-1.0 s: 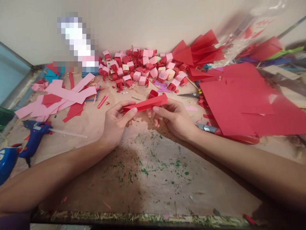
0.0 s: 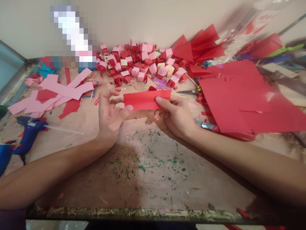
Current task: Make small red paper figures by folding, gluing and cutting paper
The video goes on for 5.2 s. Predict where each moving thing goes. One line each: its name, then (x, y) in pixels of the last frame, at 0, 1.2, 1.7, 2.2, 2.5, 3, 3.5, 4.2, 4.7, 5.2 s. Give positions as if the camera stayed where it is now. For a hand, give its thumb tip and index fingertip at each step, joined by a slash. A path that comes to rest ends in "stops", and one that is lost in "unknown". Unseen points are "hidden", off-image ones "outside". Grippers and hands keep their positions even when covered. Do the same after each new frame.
left hand: (133, 106)/(121, 94) (133, 101)/(131, 104) (132, 102)/(131, 105) (138, 106)/(136, 109) (135, 106)/(137, 108) (132, 100)/(130, 103) (135, 103)/(127, 95) (134, 101)/(131, 104) (135, 103)/(132, 103) (138, 104)/(134, 102)
right hand: (154, 97)/(154, 102) (148, 107)/(148, 103) (149, 104)/(151, 101) (151, 102)/(150, 107) (151, 104)/(150, 107) (146, 108)/(147, 103) (150, 103)/(147, 105) (149, 105)/(147, 106) (147, 106)/(149, 105) (147, 105)/(149, 104)

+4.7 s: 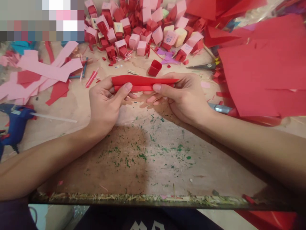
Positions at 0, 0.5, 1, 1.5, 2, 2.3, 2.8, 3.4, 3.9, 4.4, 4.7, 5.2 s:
red paper strip: (143, 83) (144, 82) (142, 83) (143, 82) (143, 75) (153, 76) (147, 72) (141, 77) (142, 84) (143, 88) (143, 90) (142, 91)
left hand: (134, 81)/(130, 82) (137, 83)/(132, 82) (136, 85)/(130, 84) (135, 82)/(131, 82) (128, 76)/(127, 83) (134, 76)/(132, 84) (133, 79)/(129, 83) (130, 79)/(127, 83) (133, 80)/(128, 77) (138, 84)/(131, 81) (138, 86)/(132, 85) (135, 85)/(132, 85)
right hand: (149, 84)/(151, 84) (150, 83)/(151, 82) (151, 79)/(150, 87) (150, 81)/(148, 86) (160, 65)/(156, 80) (137, 99)/(139, 99) (158, 68)/(158, 93) (156, 74)/(159, 75) (155, 82)/(153, 77) (152, 84)/(151, 78) (152, 85)/(149, 79) (156, 71)/(150, 92)

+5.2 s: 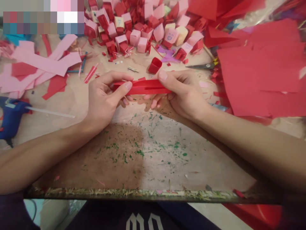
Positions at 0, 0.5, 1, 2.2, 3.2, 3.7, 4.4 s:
red paper strip: (142, 87) (142, 88) (142, 85) (143, 92) (144, 96) (143, 95) (142, 89)
left hand: (136, 80)/(132, 80) (135, 78)/(135, 86) (135, 81)/(132, 83) (142, 83)/(138, 97) (149, 87)/(143, 97) (148, 85)/(140, 99) (139, 81)/(136, 92)
right hand: (157, 66)/(151, 89) (148, 83)/(150, 86) (155, 70)/(156, 80) (147, 83)/(148, 89) (140, 91)/(147, 96) (142, 91)/(148, 96) (152, 74)/(155, 92)

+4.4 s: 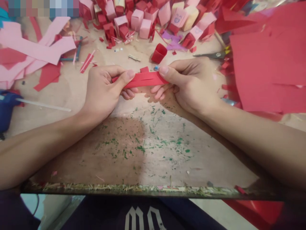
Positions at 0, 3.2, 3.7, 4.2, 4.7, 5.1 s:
red paper strip: (144, 79) (147, 73) (146, 76) (148, 76) (146, 79) (145, 78)
left hand: (141, 69)/(138, 82) (137, 68)/(138, 78) (141, 78)/(142, 67) (142, 84)/(140, 81) (136, 73)/(137, 85) (134, 73)/(135, 84)
right hand: (158, 59)/(159, 83) (187, 47)/(201, 8) (161, 63)/(158, 77) (164, 65)/(156, 78) (163, 63)/(161, 78) (164, 60)/(160, 80)

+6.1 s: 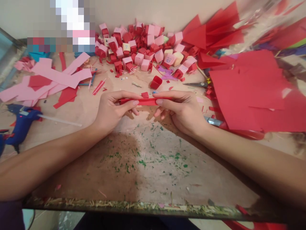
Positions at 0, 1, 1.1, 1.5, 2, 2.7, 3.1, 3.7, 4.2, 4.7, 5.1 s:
red paper strip: (146, 102) (146, 102) (149, 103) (147, 100) (144, 102) (129, 152) (133, 145) (135, 146) (135, 146) stops
left hand: (139, 101)/(141, 99) (139, 96)/(138, 98) (138, 94)/(137, 97) (138, 98)/(134, 89) (135, 98)/(136, 102) (116, 160)/(122, 143) (119, 172)/(128, 154) (110, 166)/(125, 157) (120, 153)/(124, 154) (118, 152)/(123, 156) (121, 149)/(125, 154)
right hand: (155, 102)/(153, 97) (151, 102)/(149, 100) (148, 106)/(148, 98) (153, 100)/(152, 101) (154, 100)/(154, 104) (142, 172)/(134, 146) (133, 188)/(132, 149) (157, 162)/(148, 151) (142, 157)/(143, 153) (144, 150)/(145, 152) (140, 157)/(136, 148)

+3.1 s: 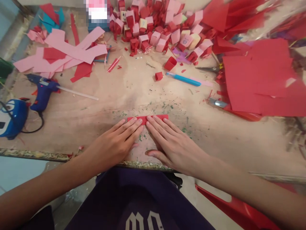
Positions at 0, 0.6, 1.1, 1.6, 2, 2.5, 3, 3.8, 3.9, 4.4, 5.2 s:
left hand: (134, 141)/(143, 127) (126, 136)/(141, 129) (137, 124)/(139, 126) (135, 124)/(138, 129) (137, 122)/(140, 127) (137, 121)/(141, 124) (141, 148)/(144, 127) (141, 155)/(146, 129) (141, 155)/(144, 129) (136, 153)/(143, 129) (132, 133)/(139, 129)
right hand: (147, 153)/(146, 123) (170, 133)/(162, 125) (157, 128)/(156, 127) (159, 123)/(158, 126) (155, 127)/(151, 122) (151, 142)/(146, 121) (152, 142)/(147, 121) (152, 142)/(147, 121) (152, 142)/(146, 121) (152, 142)/(147, 121) (166, 133)/(159, 124)

